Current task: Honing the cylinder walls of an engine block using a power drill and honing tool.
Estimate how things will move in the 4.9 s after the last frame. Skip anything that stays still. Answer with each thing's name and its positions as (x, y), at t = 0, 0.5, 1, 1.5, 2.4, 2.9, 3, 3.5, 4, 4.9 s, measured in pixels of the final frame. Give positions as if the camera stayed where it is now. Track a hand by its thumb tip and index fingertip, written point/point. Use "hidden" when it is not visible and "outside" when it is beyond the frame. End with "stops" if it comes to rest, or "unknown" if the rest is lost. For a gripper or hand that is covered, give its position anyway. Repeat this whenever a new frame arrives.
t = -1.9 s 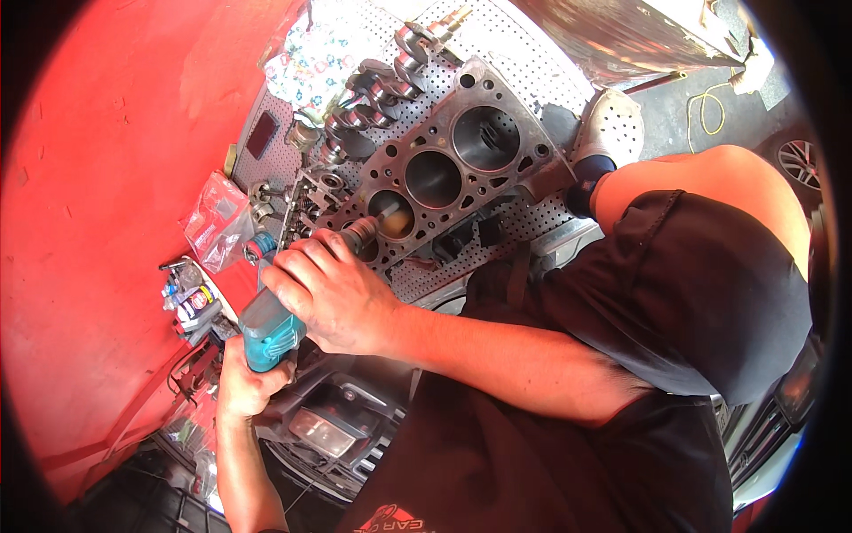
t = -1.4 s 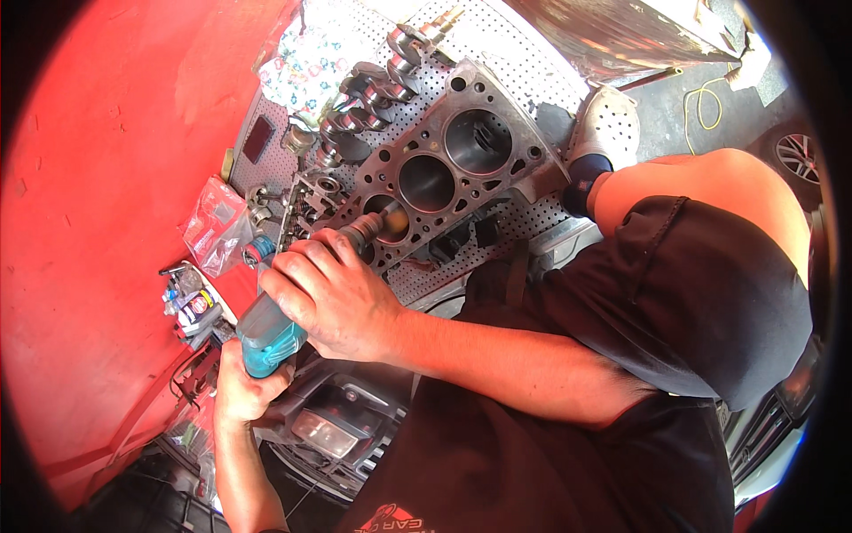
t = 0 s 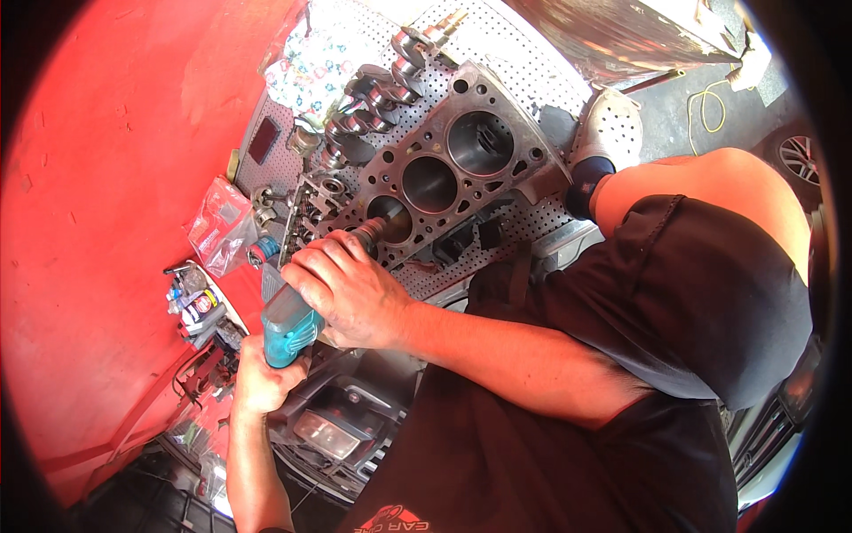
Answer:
teal and grey power drill with honing attachment: (314, 289) (323, 271) (350, 247) (351, 242) (302, 307) (306, 314) (307, 315) (304, 320) (297, 312) (285, 293)
left hand: (307, 361)/(306, 356) (316, 342)/(318, 337) (342, 310)/(347, 297) (344, 305)/(347, 294) (297, 376)/(298, 364) (302, 387)/(304, 368) (304, 389)/(305, 368) (306, 395)/(308, 371) (299, 386)/(301, 364) (288, 372)/(289, 350)
right hand: (321, 315)/(289, 268) (342, 298)/(305, 249) (366, 270)/(345, 216) (369, 262)/(351, 209) (307, 328)/(275, 287) (314, 339)/(278, 299) (315, 339)/(278, 301) (312, 341)/(276, 309) (307, 333)/(268, 299) (303, 320)/(257, 274)

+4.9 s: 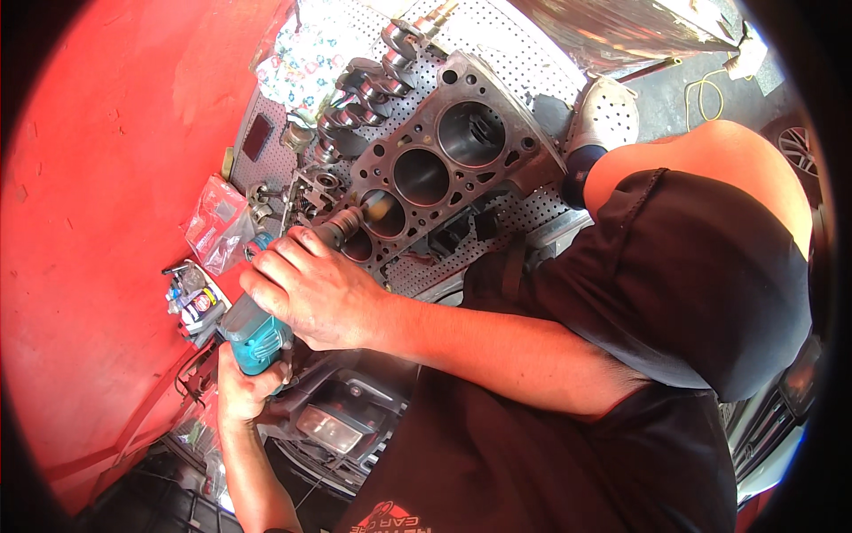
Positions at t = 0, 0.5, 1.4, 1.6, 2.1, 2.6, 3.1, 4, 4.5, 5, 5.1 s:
teal and grey power drill with honing attachment: (280, 290) (282, 291) (284, 289) (285, 283) (294, 368) (374, 421) (393, 409) (417, 407) stops
left hand: (285, 369)/(286, 347) (282, 371)/(283, 349) (282, 365)/(284, 345) (281, 361)/(283, 344) (304, 470)/(315, 415) (344, 434)/(365, 392) (378, 421)/(396, 391) (401, 417)/(419, 387) (407, 416)/(425, 386) stops
right hand: (298, 317)/(251, 272) (291, 313)/(253, 273) (297, 308)/(256, 269) (305, 304)/(261, 263) (296, 416)/(267, 413) (394, 443)/(372, 450) (396, 170)/(340, 127) (438, 140)/(415, 161) (443, 162)/(422, 165) (384, 231)/(377, 224) (372, 216)/(370, 212)

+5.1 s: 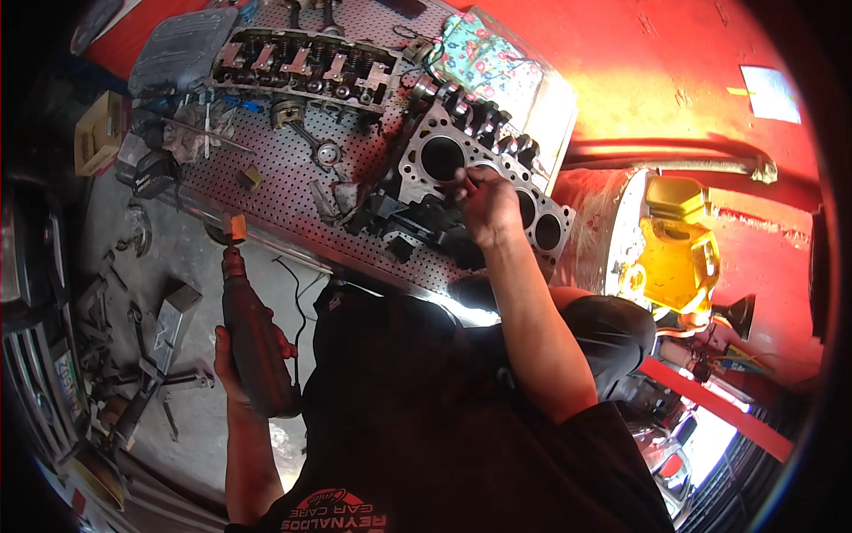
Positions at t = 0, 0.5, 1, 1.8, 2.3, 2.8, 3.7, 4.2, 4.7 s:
teal and grey power drill with honing attachment: (250, 330) (254, 326) (251, 324) (248, 320) (253, 319) (253, 334) (260, 304) (261, 296) (270, 278)
left hand: (214, 326)/(272, 309) (217, 316)/(272, 303) (213, 317)/(269, 303) (210, 312)/(263, 299) (217, 312)/(270, 300) (219, 326)/(269, 313) (223, 294)/(275, 287) (234, 282)/(282, 272) (240, 273)/(283, 271)
right hand: (474, 171)/(471, 167) (463, 211)/(458, 192) (500, 179)/(515, 141) (512, 223)/(507, 187) (529, 197)/(498, 188) (513, 235)/(492, 201) (447, 215)/(459, 188) (509, 200)/(494, 188) (455, 260)/(460, 237)

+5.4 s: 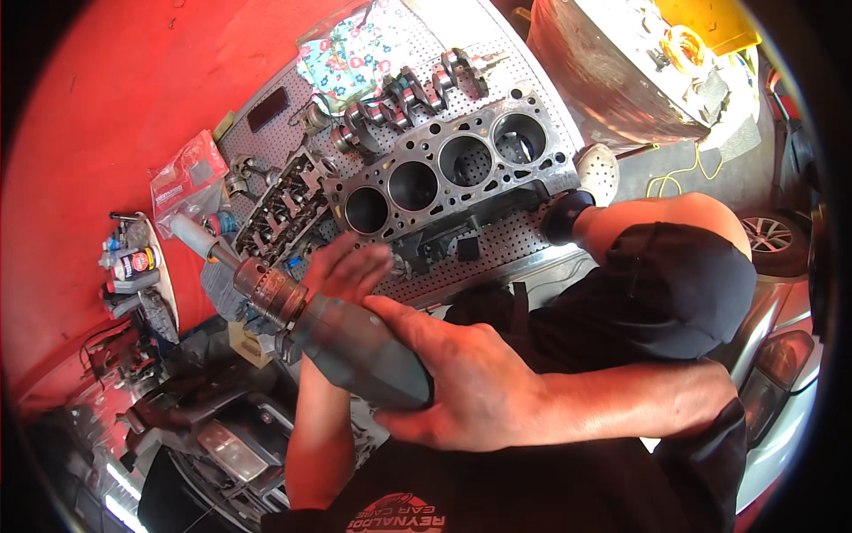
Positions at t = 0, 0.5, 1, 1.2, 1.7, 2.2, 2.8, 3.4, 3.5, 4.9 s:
teal and grey power drill with honing attachment: (333, 333) (368, 310) (352, 304) (348, 299) (340, 293) (341, 297) (344, 285) (338, 247) (335, 243) (310, 225)
left hand: (314, 269)/(357, 241) (409, 143)/(426, 168) (414, 149)/(417, 183) (413, 141)/(424, 183) (417, 134)/(415, 181) (424, 244)/(419, 203) (464, 239)/(417, 224) (322, 381)/(298, 298) (351, 415)/(308, 320) (285, 318)/(288, 303)
right hand: (394, 413)/(379, 293) (432, 407)/(421, 271) (427, 404)/(407, 264) (420, 397)/(405, 258) (407, 399)/(397, 257) (404, 397)/(399, 260) (400, 398)/(404, 257) (339, 345)/(377, 252) (330, 335)/(375, 247) (318, 249)/(310, 184)

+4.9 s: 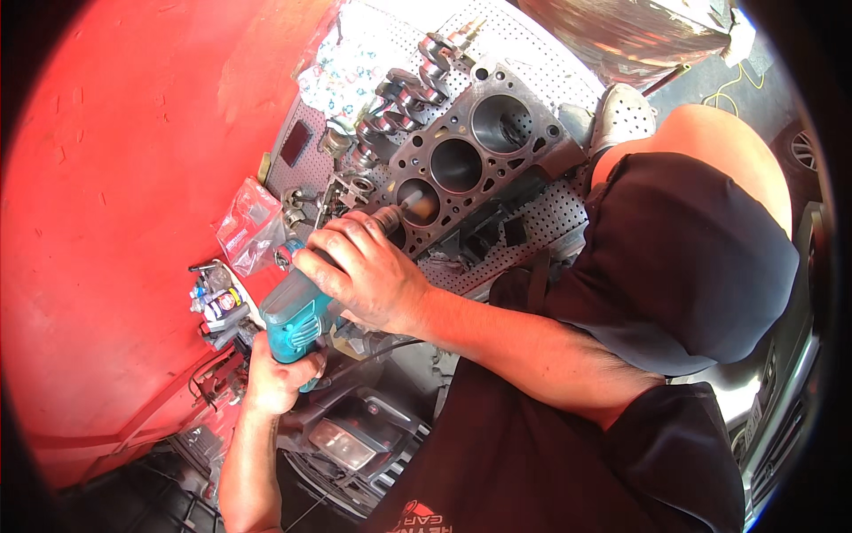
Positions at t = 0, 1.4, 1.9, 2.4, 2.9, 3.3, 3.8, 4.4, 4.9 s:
teal and grey power drill with honing attachment: (322, 277) (315, 267) (321, 259) (321, 265) (324, 267) (325, 276) (323, 261) (328, 277) (324, 265)
left hand: (322, 355)/(322, 343) (312, 353)/(315, 330) (313, 347)/(314, 322) (313, 351)/(316, 327) (312, 352)/(317, 330) (314, 356)/(318, 338) (312, 344)/(315, 322) (315, 356)/(320, 334) (311, 343)/(314, 317)
right hand: (339, 291)/(302, 253) (325, 275)/(293, 241) (329, 267)/(300, 232) (333, 272)/(300, 236) (330, 273)/(304, 233) (328, 282)/(306, 246) (324, 271)/(303, 229) (326, 284)/(308, 248) (322, 272)/(305, 234)

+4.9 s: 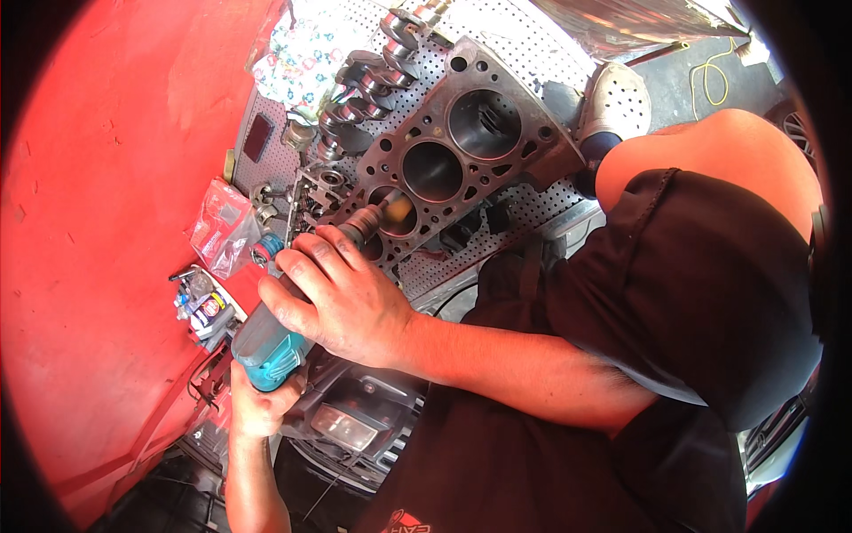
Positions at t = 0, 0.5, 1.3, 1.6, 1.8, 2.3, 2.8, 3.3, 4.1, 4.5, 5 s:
teal and grey power drill with honing attachment: (298, 300) (303, 300) (308, 292) (306, 286) (316, 281) (338, 258) (356, 233) (327, 275) (302, 317) (307, 322) (297, 308)
left hand: (299, 377)/(297, 350) (304, 373)/(305, 358) (310, 366)/(310, 354) (311, 360)/(310, 345) (315, 356)/(315, 339) (339, 326)/(340, 324) (355, 302)/(357, 297) (323, 344)/(323, 346) (306, 389)/(306, 369) (315, 398)/(312, 374) (302, 379)/(304, 364)
right hand: (297, 313)/(270, 279) (306, 311)/(279, 280) (313, 300)/(288, 271) (311, 296)/(286, 265) (322, 291)/(299, 256) (355, 263)/(331, 225) (380, 244)/(357, 199) (344, 287)/(313, 248) (305, 333)/(278, 297) (306, 343)/(279, 305) (300, 321)/(268, 286)

